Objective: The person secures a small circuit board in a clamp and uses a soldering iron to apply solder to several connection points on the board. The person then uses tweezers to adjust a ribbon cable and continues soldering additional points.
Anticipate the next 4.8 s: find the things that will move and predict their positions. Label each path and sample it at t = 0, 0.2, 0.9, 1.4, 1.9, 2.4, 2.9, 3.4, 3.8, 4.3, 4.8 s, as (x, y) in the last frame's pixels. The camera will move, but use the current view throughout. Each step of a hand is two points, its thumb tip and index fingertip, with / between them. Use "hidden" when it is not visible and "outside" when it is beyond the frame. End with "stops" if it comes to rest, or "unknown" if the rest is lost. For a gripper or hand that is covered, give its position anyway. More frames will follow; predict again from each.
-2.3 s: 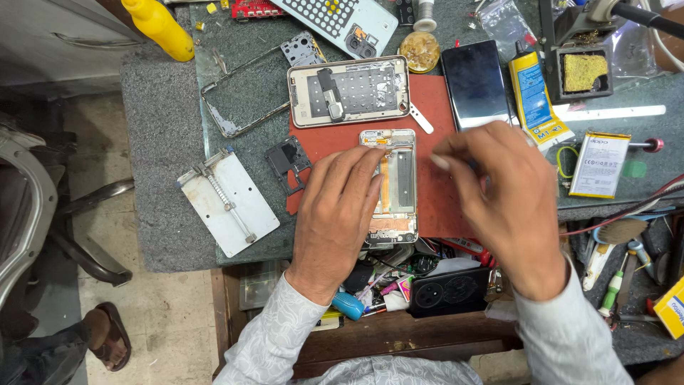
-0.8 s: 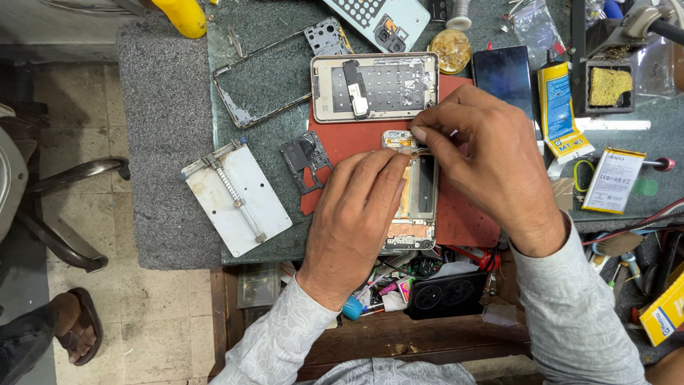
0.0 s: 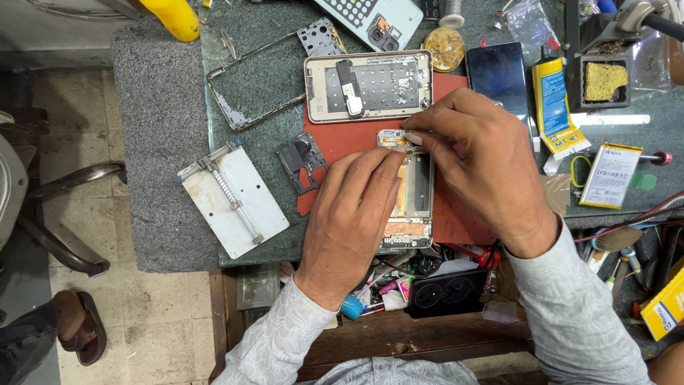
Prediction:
opened phone chassis with orange ribbon cable: (409, 192) (410, 193) (408, 191) (403, 188) (399, 184) (399, 183) (398, 182) (399, 180) (397, 181) (393, 179) (399, 182)
left hand: (397, 184)/(397, 150) (397, 184)/(398, 151) (396, 184)/(398, 148) (390, 178)/(390, 135) (385, 155)/(394, 137) (380, 151)/(393, 123) (395, 178)/(372, 156) (385, 166)/(374, 148) (378, 156)/(367, 152) (367, 160)/(365, 152) (386, 156)/(391, 118)
right hand: (418, 136)/(413, 123) (415, 134)/(411, 124) (445, 159)/(450, 155) (433, 203)/(441, 196) (419, 203)/(422, 190) (435, 189)/(437, 176) (419, 188)/(434, 167) (409, 193)/(429, 170) (408, 192)/(426, 171) (407, 192)/(424, 169) (426, 187)/(425, 173)

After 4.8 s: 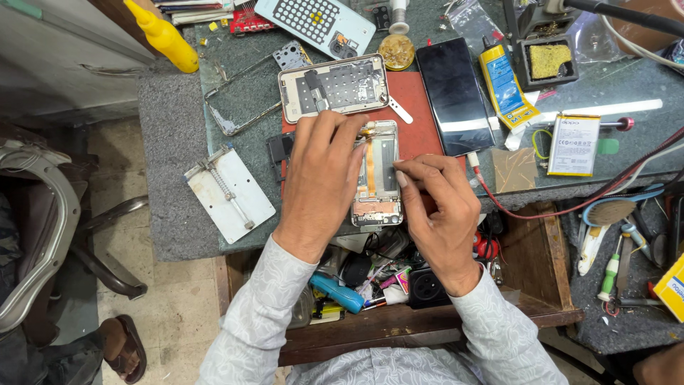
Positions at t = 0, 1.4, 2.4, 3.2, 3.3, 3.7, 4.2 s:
opened phone chassis with orange ribbon cable: (377, 173) (382, 174) (392, 158) (392, 157) (392, 159) (389, 157) (384, 160)
left hand: (364, 151)/(362, 117) (357, 222)/(359, 181) (374, 197)/(366, 185) (375, 196)/(367, 184) (375, 196)/(367, 184) (376, 194)/(368, 183) (374, 187)/(367, 176)
right hand: (404, 177)/(401, 164) (420, 190)/(413, 151) (397, 187)/(391, 177) (397, 187)/(384, 170) (398, 186)/(382, 174) (398, 187)/(397, 170) (400, 176)/(390, 162)

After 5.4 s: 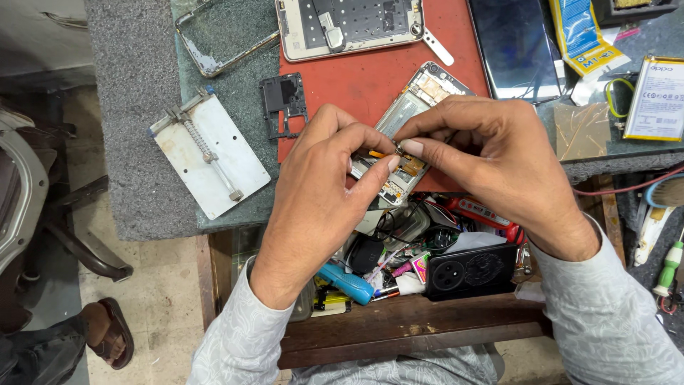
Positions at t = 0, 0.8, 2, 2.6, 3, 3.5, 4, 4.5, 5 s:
opened phone chassis with orange ribbon cable: (409, 120) (412, 118) (408, 132) (418, 132) (391, 128) (399, 167) stops
metal circuit board clamp with spring: (211, 154) (211, 154) (211, 154) (211, 154) (211, 154) (211, 154) (209, 158) (348, 130) (389, 119)
left hand: (394, 163)/(386, 151) (395, 162)/(387, 149) (391, 175)/(383, 153) (396, 182)/(390, 168) (399, 184)/(394, 175) (392, 195)/(362, 151) (243, 210)/(238, 197) (316, 207)/(323, 190) (338, 175)/(348, 157)
right hand: (412, 150)/(401, 138) (412, 153)/(406, 136) (438, 122)/(422, 105) (477, 133)/(469, 130) (452, 118)/(439, 114) (450, 120)/(439, 118) (454, 123)/(445, 118) (459, 120)/(448, 114) (464, 118)/(452, 112)

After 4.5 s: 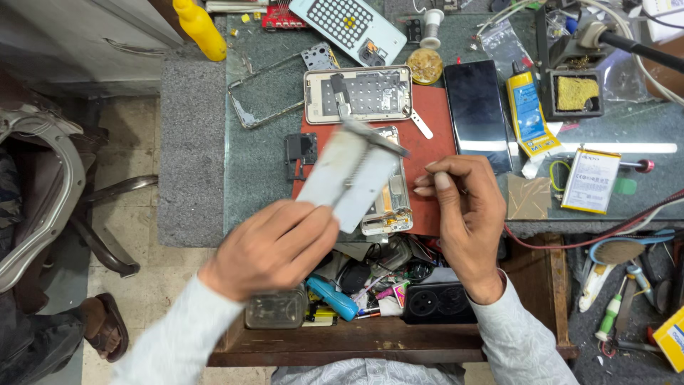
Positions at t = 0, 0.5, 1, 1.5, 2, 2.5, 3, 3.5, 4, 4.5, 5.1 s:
metal circuit board clamp with spring: (351, 176) (383, 170) (382, 143) (387, 165) (385, 175) (388, 177) (390, 178) (386, 174) (395, 181) stops
left hand: (319, 232)/(326, 220) (339, 208)/(349, 195) (316, 154)/(334, 151) (326, 181)/(341, 177) (368, 226)/(363, 204) (390, 224)/(377, 213) (392, 218)/(372, 202) (364, 212)/(368, 186) (360, 197)/(372, 176) (368, 232)/(379, 208) (387, 246)/(394, 215)
right hand: (440, 174)/(432, 168) (444, 173)/(436, 167) (471, 170)/(467, 163) (474, 170)/(472, 160) (462, 181)/(459, 171) (448, 199)/(451, 187) (416, 212)/(417, 198) (413, 213)/(408, 199) (414, 220)/(409, 206) (413, 217)/(408, 208) (416, 205)/(412, 195)

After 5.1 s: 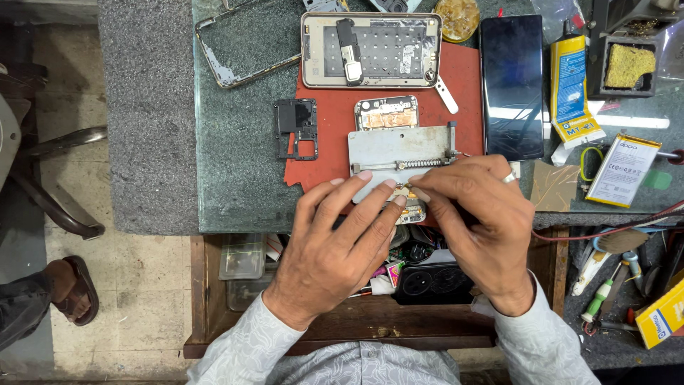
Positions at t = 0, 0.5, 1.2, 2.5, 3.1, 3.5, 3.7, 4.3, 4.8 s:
opened phone chassis with orange ribbon cable: (408, 211) (408, 211) (408, 211) (408, 211) (408, 211) (408, 211) (408, 211) (393, 193) (385, 182)
metal circuit board clamp with spring: (402, 160) (399, 157) (399, 157) (399, 157) (411, 159) (408, 159) (405, 157) (394, 139) (389, 129)
left hand: (387, 231)/(397, 199) (385, 240)/(397, 205) (386, 240)/(399, 203) (383, 234)/(395, 198) (400, 224)/(400, 148) (397, 220)/(394, 130) (395, 220)/(386, 127) (384, 205)/(355, 112) (372, 194)/(340, 122)
right hand: (424, 189)/(422, 179) (421, 189)/(408, 177) (423, 189)/(411, 172) (406, 188)/(409, 174) (477, 182)/(489, 176) (455, 196)/(465, 190) (452, 199)/(458, 191) (474, 208)/(481, 198) (447, 194)/(455, 180)

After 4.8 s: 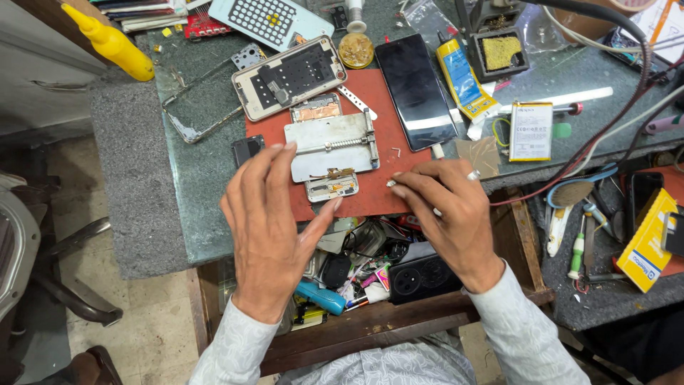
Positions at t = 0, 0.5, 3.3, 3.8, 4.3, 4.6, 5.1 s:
black soldering iron: (577, 6) (577, 6) (407, 83) (415, 206) (416, 217) (409, 226) (424, 206)
small coil of solder wire: hidden hidden hidden (362, 232) (375, 254) (373, 256) (385, 251)
left hand: (334, 204)/(286, 148) (309, 233)/(297, 208) outside (355, 234)/(366, 226) (364, 259)/(379, 253) (377, 261)/(380, 249) (376, 257)/(377, 248)
right hand: (402, 191)/(402, 177) (422, 215)/(407, 198) (397, 66)/(391, 52) (397, 242)/(400, 214) (399, 243)/(401, 231) (395, 256)/(396, 246) (403, 241)/(409, 234)

